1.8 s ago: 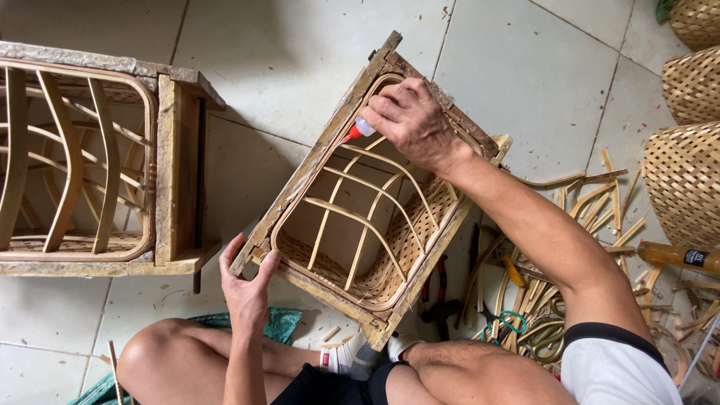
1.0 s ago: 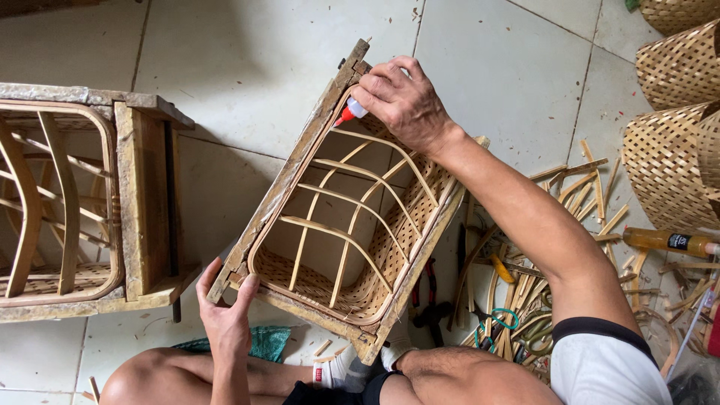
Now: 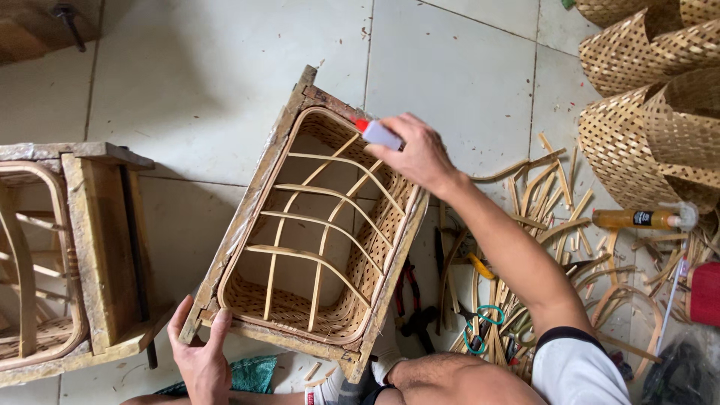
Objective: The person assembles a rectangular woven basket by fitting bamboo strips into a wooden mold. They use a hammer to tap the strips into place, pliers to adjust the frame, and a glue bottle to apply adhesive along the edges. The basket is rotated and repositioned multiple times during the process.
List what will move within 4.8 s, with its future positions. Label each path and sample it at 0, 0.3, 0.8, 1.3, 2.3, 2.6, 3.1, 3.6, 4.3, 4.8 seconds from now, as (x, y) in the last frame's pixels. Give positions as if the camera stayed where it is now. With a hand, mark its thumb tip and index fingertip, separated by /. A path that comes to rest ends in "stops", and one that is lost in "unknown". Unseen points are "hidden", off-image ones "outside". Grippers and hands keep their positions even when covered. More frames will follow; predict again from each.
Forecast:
small white glue bottle with red cap: (379, 134) (373, 140) (374, 134) (395, 150) (410, 163) (423, 173) (445, 185) (448, 189) (463, 222) (413, 272)
left hand: (224, 314)/(191, 298) (224, 315)/(190, 300) (224, 315)/(190, 303) (224, 317)/(190, 303) (222, 318)/(189, 309) (219, 319)/(186, 309) (217, 321)/(185, 312) (218, 322)/(187, 310) (227, 333)/(188, 331) (228, 308)/(197, 299)
right hand: (372, 150)/(380, 130) (365, 154)/(375, 133) (369, 145)/(375, 123) (389, 158)/(397, 140) (410, 171)/(415, 157) (424, 178)/(428, 167) (441, 192)/(451, 174) (447, 195)/(454, 180) (458, 235)/(461, 214) (412, 283)/(408, 263)

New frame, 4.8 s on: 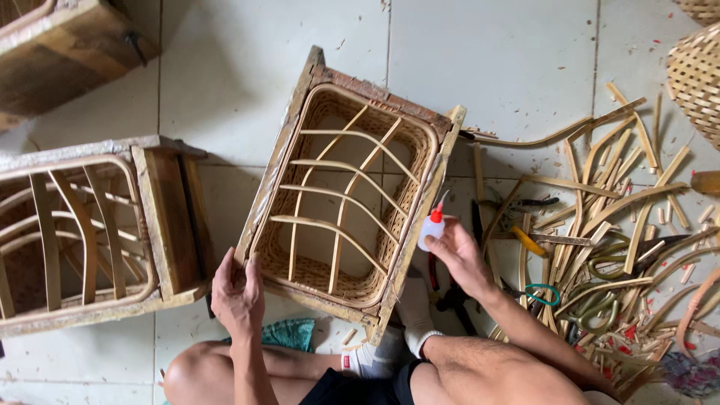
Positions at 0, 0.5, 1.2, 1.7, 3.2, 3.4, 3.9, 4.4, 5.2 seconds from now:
wooden mold with woven basket: (345, 197) (339, 168) (378, 144) (370, 207) (354, 206) (356, 210) (359, 213) (361, 219) (365, 224)
small white glue bottle with red cap: (432, 230) (428, 152) (403, 51) (344, 122) (323, 152) (342, 152) (353, 153) (388, 154) (419, 153)
left hand: (253, 260)/(229, 251) (268, 262)/(253, 248) (452, 287)/(420, 251) (450, 312)/(454, 291) (243, 267)/(249, 258) (244, 269)/(249, 259) (246, 270)/(252, 261) (249, 274)/(254, 266) (253, 276)/(258, 270)
right hand: (429, 240)/(428, 221) (427, 160)/(424, 143) (394, 48)/(398, 44) (340, 139)/(343, 125) (327, 159)/(326, 140) (345, 161)/(346, 139) (354, 159)/(356, 140) (390, 163)/(393, 141) (419, 162)/(423, 140)

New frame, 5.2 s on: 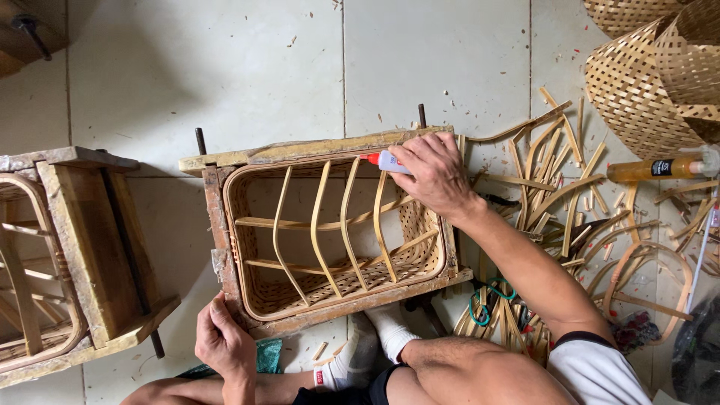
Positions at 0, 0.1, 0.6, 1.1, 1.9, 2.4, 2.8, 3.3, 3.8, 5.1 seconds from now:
wooden mold with woven basket: (334, 234) (334, 234) (330, 235) (329, 236) (323, 236) (322, 237) (324, 242) stops
small white glue bottle with red cap: (389, 161) (390, 160) (394, 163) (416, 162) (448, 163) (465, 186) (450, 224) (453, 221) (454, 237) (460, 291)
left hand: (216, 302)/(220, 294) (214, 303)/(220, 294) (213, 307)/(220, 298) (214, 307)/(222, 301) (213, 314)/(219, 304) (216, 312)/(218, 305) (222, 314)/(224, 305) (220, 318)/(225, 305) (216, 318)/(218, 314) (217, 332)/(220, 324)
right hand: (389, 170)/(393, 148) (390, 171)/(394, 148) (399, 170)/(399, 149) (417, 170)/(420, 149) (449, 173)/(454, 151) (460, 195)/(474, 179) (455, 227)/(446, 231) (457, 219)/(448, 228) (459, 235)/(453, 244) (460, 292)/(460, 297)

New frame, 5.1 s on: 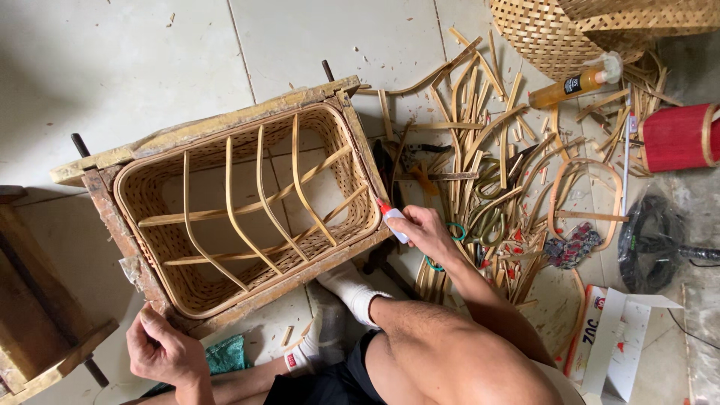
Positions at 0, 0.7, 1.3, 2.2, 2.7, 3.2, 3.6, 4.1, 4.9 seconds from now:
wooden mold with woven basket: (248, 209) (249, 207) (252, 206) (254, 201) (253, 199) (249, 197) (247, 192) (240, 188) (241, 175)
small white glue bottle with red cap: (394, 220) (379, 249) (370, 250) (341, 257) (310, 268) (295, 271) (270, 278) (242, 279) (134, 243)
left hand: (145, 315)/(151, 308) (199, 324)/(137, 336) (206, 323)/(136, 342) (204, 319)/(141, 343) (209, 311)/(140, 335) (206, 309)/(135, 336) (204, 311)/(131, 337) (193, 312)/(134, 326) (171, 289)/(156, 279)
right hand: (392, 220)/(396, 227) (379, 262)/(378, 235) (375, 259)/(369, 236) (347, 265)/(338, 245) (318, 275)/(306, 256) (300, 278)/(290, 259) (280, 284)/(266, 265) (253, 285)/(237, 266) (138, 229)/(117, 229)

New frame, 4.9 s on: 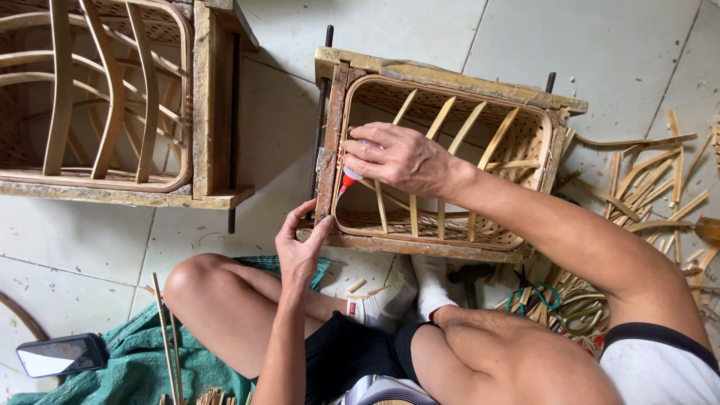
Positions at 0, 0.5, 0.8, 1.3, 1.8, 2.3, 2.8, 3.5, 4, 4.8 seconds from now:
wooden mold with woven basket: (441, 161) (440, 159) (436, 159) (436, 158) (437, 157) (437, 164) (435, 166) (432, 179) (430, 179) (401, 186)
small white glue bottle with red cap: (351, 173) (350, 157) (356, 134) (368, 100) (363, 91) (373, 78) (376, 65) (425, 112) (428, 109) (544, 234)
left hand: (328, 220)/(317, 203) (327, 218)/(314, 200) (326, 218)/(315, 199) (326, 217)/(315, 197) (327, 216)/(314, 196) (326, 217)/(314, 198) (325, 219)/(313, 200) (328, 234)/(316, 209) (325, 233)/(312, 207) (299, 241)/(305, 231)
right hand: (361, 165)/(348, 155) (357, 149)/(344, 140) (362, 129)/(354, 116) (378, 85)/(365, 82) (372, 79)/(358, 72) (382, 62)/(370, 57) (382, 45)/(378, 45) (422, 122)/(434, 100) (429, 113)/(438, 95) (553, 237)/(535, 239)

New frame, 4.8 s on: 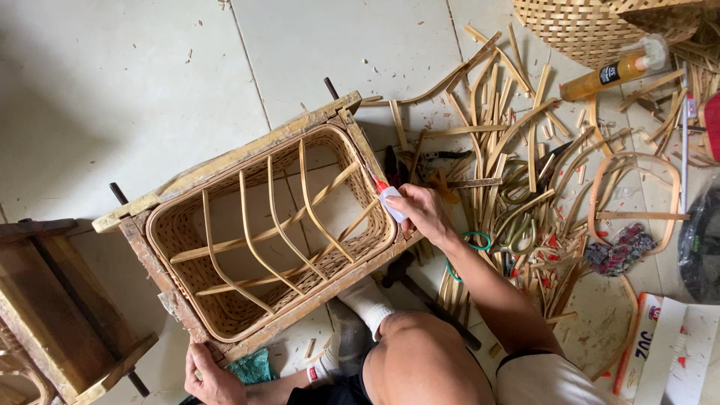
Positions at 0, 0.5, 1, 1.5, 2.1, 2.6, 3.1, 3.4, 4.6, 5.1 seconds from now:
wooden mold with woven basket: (270, 233) (271, 232) (271, 232) (271, 231) (272, 231) (272, 232) (278, 227) (277, 225) stops
small white glue bottle with red cap: (391, 201) (390, 197) (384, 178) (383, 171) (412, 229) (423, 245) (359, 136) (358, 119) (327, 123) (309, 130)
left hand: (195, 348)/(201, 332) (194, 345)/(208, 334) (194, 345)/(209, 338) (196, 344)/(211, 336) (198, 347)/(215, 345) (199, 347)/(215, 344) (201, 338)/(201, 323) (200, 336)/(197, 321) (202, 331)/(199, 316) (203, 328)/(198, 313)
right hand: (393, 201)/(392, 207) (390, 194)/(391, 202) (383, 176)/(383, 182) (384, 172)/(385, 178) (410, 230)/(416, 235) (420, 247)/(421, 245) (360, 149)/(359, 121) (363, 132)/(356, 104) (334, 129)/(325, 108) (318, 137)/(307, 116)

